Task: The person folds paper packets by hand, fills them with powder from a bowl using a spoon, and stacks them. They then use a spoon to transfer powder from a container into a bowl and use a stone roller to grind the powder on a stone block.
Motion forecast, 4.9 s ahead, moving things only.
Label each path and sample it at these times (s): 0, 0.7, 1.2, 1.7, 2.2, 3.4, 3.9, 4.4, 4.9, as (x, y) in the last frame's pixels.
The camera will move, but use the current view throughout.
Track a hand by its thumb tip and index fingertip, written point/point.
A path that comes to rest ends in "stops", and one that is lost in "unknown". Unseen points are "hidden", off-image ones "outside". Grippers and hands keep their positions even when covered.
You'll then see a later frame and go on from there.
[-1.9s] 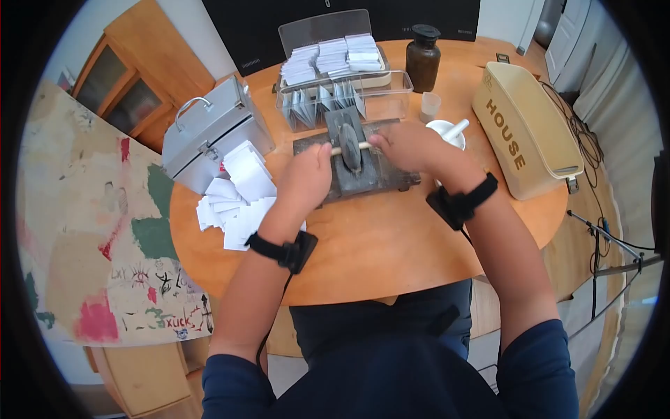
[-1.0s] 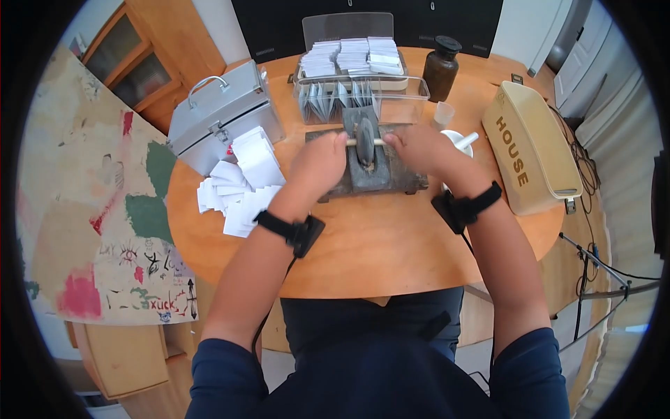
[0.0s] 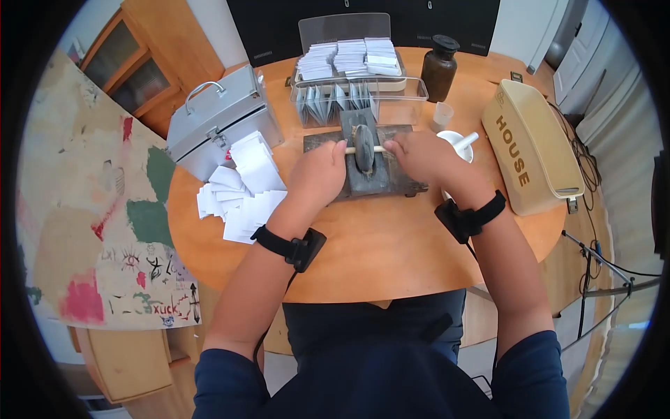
stone roller wheel with wooden axle: (364, 149) (362, 140) (362, 134) (362, 138) (364, 151) (357, 147) (350, 114) (356, 114) (362, 132)
left hand: (341, 136)/(335, 152) (341, 137)/(334, 156) (339, 127)/(334, 146) (340, 133)/(335, 151) (342, 146)/(336, 163) (334, 141)/(328, 162) (327, 108)/(325, 125) (334, 107)/(334, 127) (341, 124)/(338, 142)
right hand: (386, 138)/(398, 150) (384, 131)/(395, 147) (383, 125)/(395, 141) (385, 133)/(396, 146) (389, 143)/(400, 157) (387, 140)/(395, 153) (376, 105)/(387, 119) (380, 105)/(388, 119) (388, 124)/(397, 137)

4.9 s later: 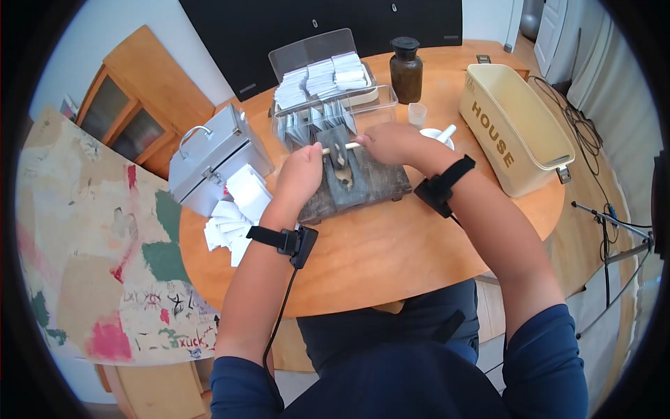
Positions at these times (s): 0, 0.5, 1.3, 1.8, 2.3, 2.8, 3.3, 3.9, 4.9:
stone roller wheel with wooden axle: (338, 149) (332, 141) (337, 160) (334, 157) (334, 165) (332, 156) (335, 166) (336, 158) (340, 154)
left hand: (317, 145)/(319, 162) (315, 137)/(314, 153) (312, 161)/(312, 173) (312, 156)/(316, 175) (305, 162)/(308, 184) (305, 153)/(308, 173) (309, 162)/(313, 181) (312, 156)/(314, 172) (312, 154)/(320, 170)
right hand: (360, 137)/(373, 146) (355, 128)/(371, 140) (354, 144)/(362, 152) (352, 142)/(361, 154) (354, 151)/(366, 164) (351, 143)/(362, 156) (357, 151)/(368, 162) (355, 147)/(366, 160) (351, 139)/(365, 145)

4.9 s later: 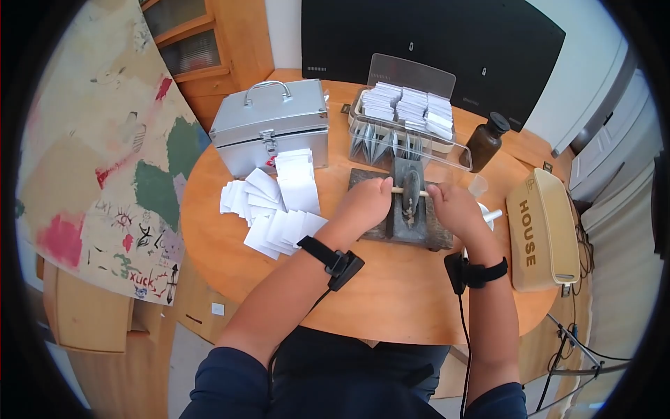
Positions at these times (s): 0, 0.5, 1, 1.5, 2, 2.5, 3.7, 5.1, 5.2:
stone roller wheel with wooden axle: (411, 192) (411, 202) (409, 190) (409, 186) (410, 170) (408, 168) (412, 180) (410, 196) (410, 197)
left hand: (389, 179)/(383, 195) (388, 188)/(382, 204) (391, 175)/(380, 191) (387, 170)/(377, 185) (391, 156)/(382, 172) (387, 153)/(378, 170) (395, 166)/(384, 181) (388, 180)/(378, 195) (388, 182)/(376, 195)
right hand: (430, 185)/(434, 195) (431, 193)/(435, 206) (430, 185)/(431, 198) (435, 181)/(436, 196) (432, 167)/(432, 182) (431, 163)/(432, 177) (434, 177)/(434, 190) (434, 199)/(432, 213) (435, 200)/(433, 215)

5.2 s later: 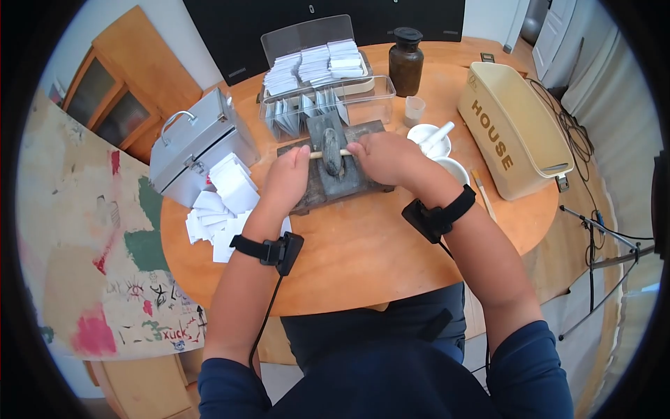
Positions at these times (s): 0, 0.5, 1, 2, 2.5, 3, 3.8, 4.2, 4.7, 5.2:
stone roller wheel with wooden axle: (332, 152) (333, 160) (322, 121) (329, 152) (332, 157) (329, 153) (330, 155) (331, 159) (327, 150) (328, 149)
left hand: (304, 148)/(304, 165) (305, 153)/(304, 169) (294, 115)/(298, 137) (301, 150)/(297, 172) (303, 153)/(299, 170) (305, 156)/(303, 172) (301, 155)/(298, 172) (302, 155)/(299, 171) (299, 151)/(306, 167) (308, 144)/(312, 163)
right hand: (352, 143)/(365, 158) (352, 151)/(366, 166) (336, 108)/(354, 124) (345, 142)/(358, 152) (351, 146)/(366, 160) (344, 138)/(357, 149) (348, 149)/(359, 160) unknown

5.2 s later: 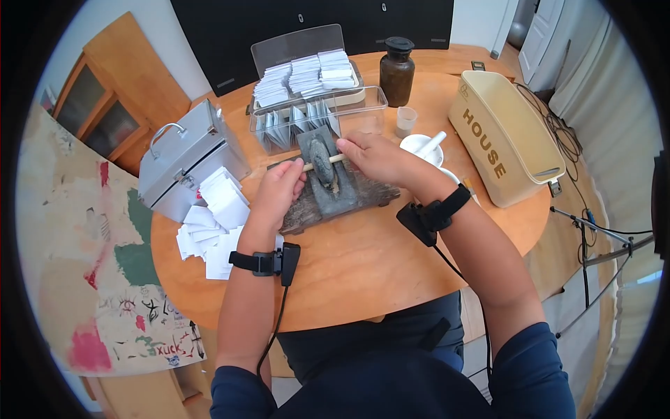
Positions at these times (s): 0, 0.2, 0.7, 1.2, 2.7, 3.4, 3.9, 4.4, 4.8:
stone roller wheel with wooden axle: (321, 162) (321, 156) (320, 156) (309, 140) (296, 131) (288, 129) stops
small metal spoon: hidden hidden hidden (456, 204) (421, 162) (338, 159) (335, 159) (331, 150) (333, 157)
left hand: (301, 158)/(305, 177) (299, 150)/(304, 171) (304, 148)/(306, 172) (287, 136)/(294, 157) (274, 122)/(287, 142) (263, 120)/(277, 140) (267, 121)/(280, 141) stops
right hand: (339, 146)/(345, 157) (342, 143)/(344, 146) (344, 140)/(348, 151) (486, 207)/(491, 209) (448, 171)/(442, 165) (354, 163)/(342, 160) (352, 160)/(337, 156) (347, 161)/(342, 159) (349, 170)/(344, 169)

